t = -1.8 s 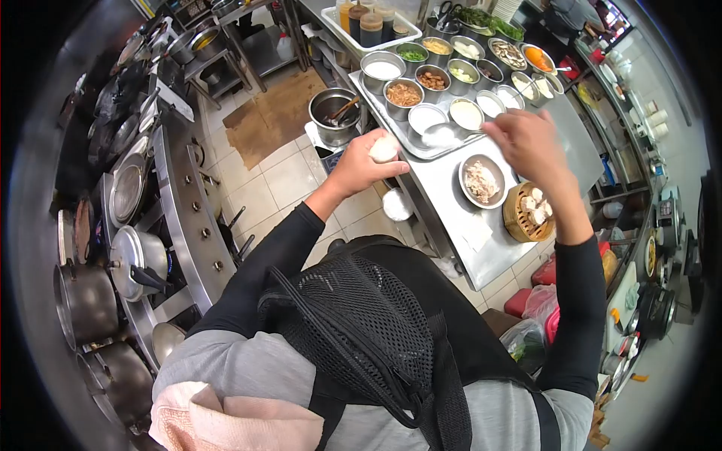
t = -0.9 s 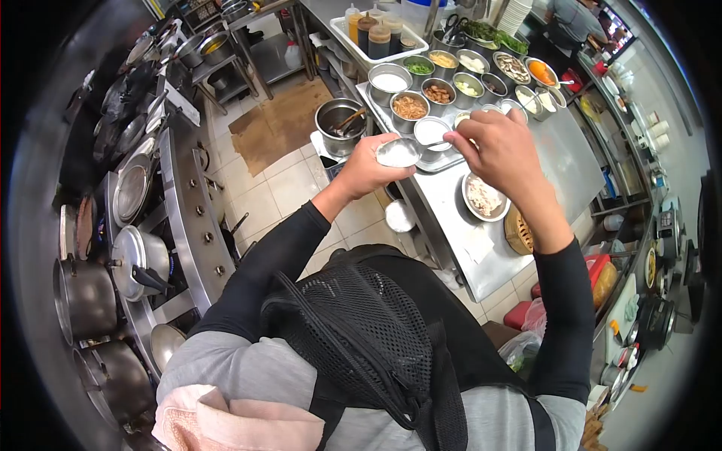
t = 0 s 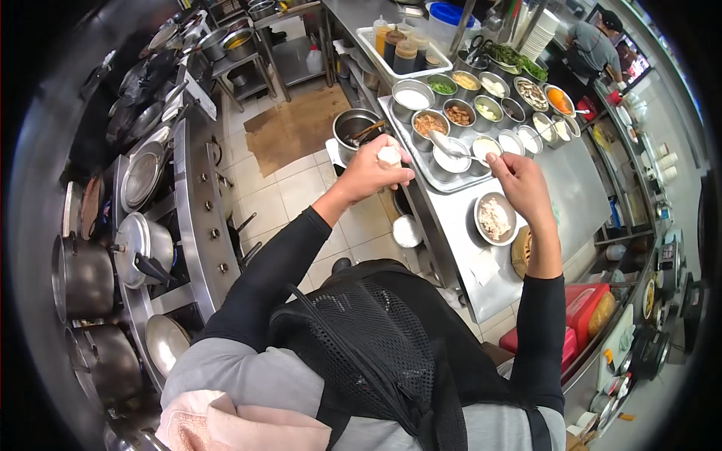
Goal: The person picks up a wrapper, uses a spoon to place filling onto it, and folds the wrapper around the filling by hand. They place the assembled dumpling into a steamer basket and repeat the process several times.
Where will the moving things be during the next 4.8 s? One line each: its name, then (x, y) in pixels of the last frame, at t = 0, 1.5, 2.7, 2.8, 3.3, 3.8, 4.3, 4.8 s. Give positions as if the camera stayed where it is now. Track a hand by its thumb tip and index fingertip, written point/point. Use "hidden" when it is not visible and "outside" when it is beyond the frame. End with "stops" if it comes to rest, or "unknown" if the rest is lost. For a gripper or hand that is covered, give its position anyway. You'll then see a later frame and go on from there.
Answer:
metal spoon: (463, 152) (440, 219) (434, 212) (441, 211) (443, 197) (428, 175) (388, 104) (407, 149)
open-topped dumpling: (389, 157) (362, 201) (352, 186) (345, 179) (354, 200) (329, 155) (345, 123) (337, 159)
left hand: (412, 169)/(405, 155) (381, 206)/(369, 202) (367, 185)/(356, 182) (359, 179)/(350, 176) (370, 203)/(359, 197) (349, 154)/(337, 152) (369, 126)/(358, 118) (356, 164)/(349, 153)
right hand: (490, 154)/(502, 174) (455, 237)/(455, 240) (452, 227)/(450, 230) (459, 227)/(459, 229) (459, 201)/(462, 211) (456, 180)/(462, 193) (436, 97)/(456, 113) (433, 132)/(455, 137)

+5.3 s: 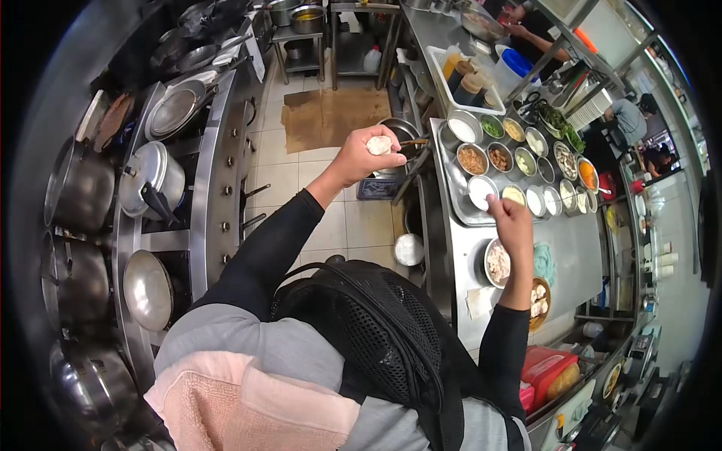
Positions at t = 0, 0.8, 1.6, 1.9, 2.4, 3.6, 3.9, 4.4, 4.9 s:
metal spoon: (483, 196) (475, 165) (432, 162) (470, 192) (473, 280) (514, 367) (515, 366) (513, 324) (509, 320)
open-topped dumpling: (379, 145) (387, 165) (397, 172) (395, 170) (440, 224) (538, 322) stops
left hand: (401, 158)/(395, 147) (403, 181)/(405, 157) (416, 186)/(405, 176) (395, 181)/(402, 165) (446, 233)/(457, 227) (538, 327)/(551, 325) (547, 310)/(557, 301) (478, 305)/(484, 304) (488, 300)/(485, 297)
right hand: (490, 194)/(496, 214) (502, 166)/(515, 182) (464, 161)/(481, 174) (485, 190)/(486, 206) (486, 299)/(469, 311) (512, 382)/(496, 385) (510, 381)/(496, 382) (503, 346)/(496, 346) (491, 335)/(483, 338)

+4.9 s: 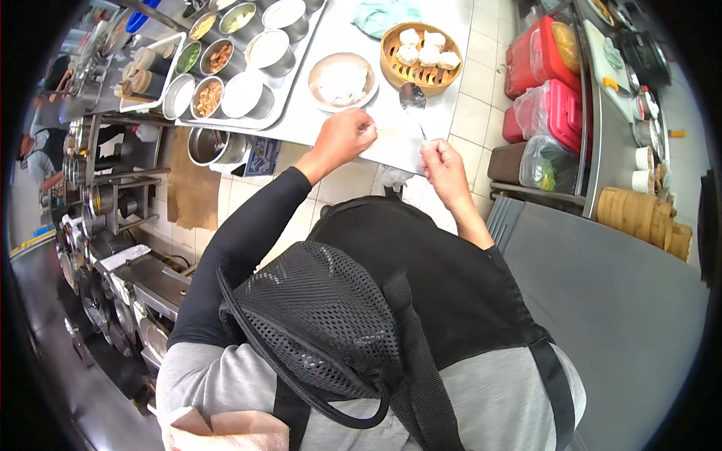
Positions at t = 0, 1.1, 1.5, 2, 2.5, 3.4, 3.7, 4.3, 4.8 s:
metal spoon: (416, 107) (350, 75) (346, 95) (350, 93) (335, 91) (310, 120) (306, 95) (287, 128) (280, 91)
dumpling wrapper / dumpling: (386, 131) (311, 112) (313, 109) (308, 111) (318, 113) (312, 124) (302, 133) (292, 142) (283, 129)
left hand: (373, 127)/(369, 128) (314, 105)/(294, 100) (316, 103)/(295, 99) (313, 109)/(290, 104) (320, 109)/(305, 97) (280, 112)/(298, 107) (276, 121)/(285, 113) (274, 132)/(279, 122) (267, 126)/(270, 110)
right hand: (422, 142)/(421, 153) (394, 79)/(379, 75) (379, 97)/(371, 93) (377, 82)/(368, 87) (359, 97)/(357, 96) (347, 120)/(339, 115) (348, 107)/(344, 106) (326, 142)/(324, 148) (279, 148)/(286, 142)

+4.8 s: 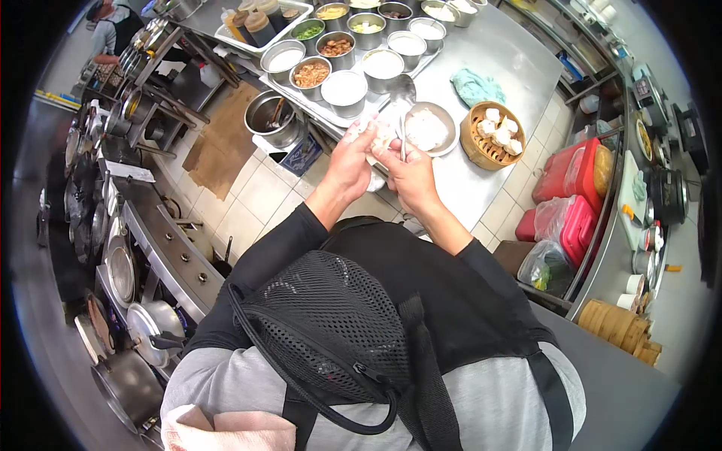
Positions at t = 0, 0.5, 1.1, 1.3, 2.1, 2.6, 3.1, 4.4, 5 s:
metal spoon: (403, 104) (385, 84) (357, 95) (335, 108) (302, 107) (299, 113) (326, 88) (259, 129) (265, 146)
dumpling wrapper / dumpling: (376, 135) (356, 139) (344, 151) (331, 154) (279, 119) (277, 133) (257, 129) (244, 164) (259, 161)
left hand: (376, 124)/(379, 114) (387, 157)/(375, 116) (366, 160)/(353, 127) (356, 161)/(343, 136) (311, 112)/(288, 90) (302, 127)/(283, 102) (283, 124)/(266, 110) (272, 169)/(262, 153) (285, 163)/(276, 156)
right hand: (377, 147)/(383, 146) (383, 134)/(382, 141) (352, 143)/(352, 144) (346, 143)/(348, 146) (336, 86)/(362, 92) (319, 79)/(349, 81) (359, 79)/(386, 91) (271, 97)/(287, 80) (281, 112)/(298, 99)

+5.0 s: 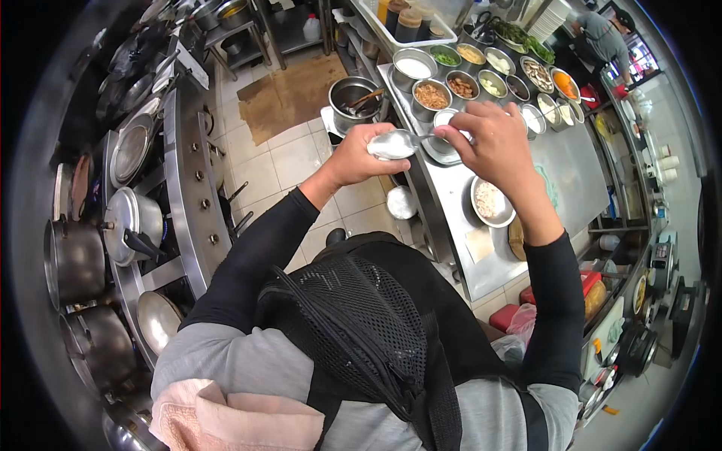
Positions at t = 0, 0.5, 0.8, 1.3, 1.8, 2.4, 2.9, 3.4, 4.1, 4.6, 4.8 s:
metal spoon: (408, 142) (444, 141) (411, 126) (402, 129) (458, 119) (410, 118) (436, 120) (414, 110) (457, 117) (426, 122) (397, 128)
dumpling wrapper / dumpling: (384, 147) (364, 129) (376, 140) (367, 137) (363, 133) (365, 123) (354, 123) (369, 128) (366, 131) (372, 131) (374, 134)
left hand: (407, 165)/(400, 153) (388, 138)/(381, 124) (402, 155)/(400, 133) (398, 146)/(387, 136) (382, 148)/(380, 114) (386, 125)/(377, 108) (372, 138)/(368, 108) (390, 137)/(382, 128) (380, 146)/(378, 110) (396, 144)/(388, 131) (400, 144)/(392, 131)
right hand: (444, 128)/(461, 128) (477, 134)/(485, 143) (444, 117)/(462, 119) (439, 115)/(456, 119) (489, 121)/(499, 137) (444, 121)/(458, 139) (474, 122)/(489, 146) (444, 105)/(464, 113) (485, 120)/(499, 136) (461, 115)/(476, 125) (431, 117)/(452, 119)

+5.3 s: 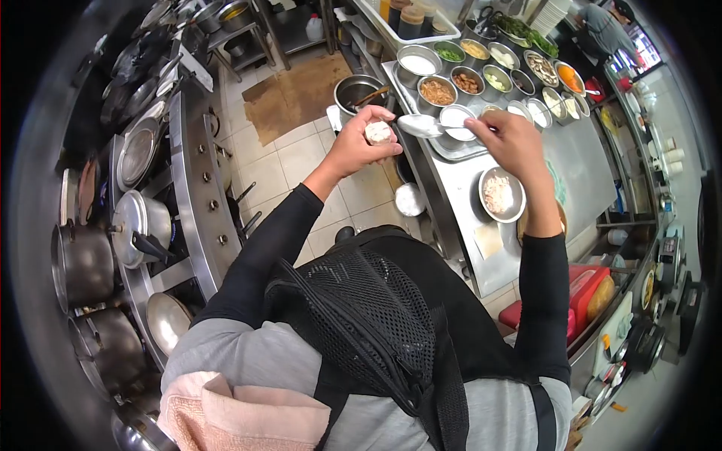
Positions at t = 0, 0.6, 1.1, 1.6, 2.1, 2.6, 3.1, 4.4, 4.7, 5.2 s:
metal spoon: (433, 126) (487, 149) (510, 268) (513, 327) (528, 302) (518, 260) (523, 255) (521, 206) (510, 209) (507, 205)
dumpling wrapper / dumpling: (378, 132) (398, 148) (490, 175) (546, 246) stops
thin square dumpling wrapper: (489, 240) (489, 240) (489, 240) (489, 240) (489, 240) (495, 243) (501, 246) (461, 199) (469, 202) (464, 195)
left hand: (398, 144)/(392, 126) (420, 164)/(419, 146) (497, 194)/(505, 178) (544, 247)/(554, 252) (508, 244)/(513, 243) (485, 248)/(485, 244) (510, 237)/(510, 233) (477, 188)/(468, 177) (486, 193)/(474, 180) (480, 186)/(470, 171)
right hand: (469, 118)/(484, 129) (519, 142)/(534, 152) (549, 318)/(534, 326) (509, 342)/(495, 348) (524, 319)/(514, 324) (508, 279)/(495, 287) (512, 274)/(498, 281) (539, 235)/(535, 228) (527, 231)/(522, 225) (520, 223)/(514, 222)

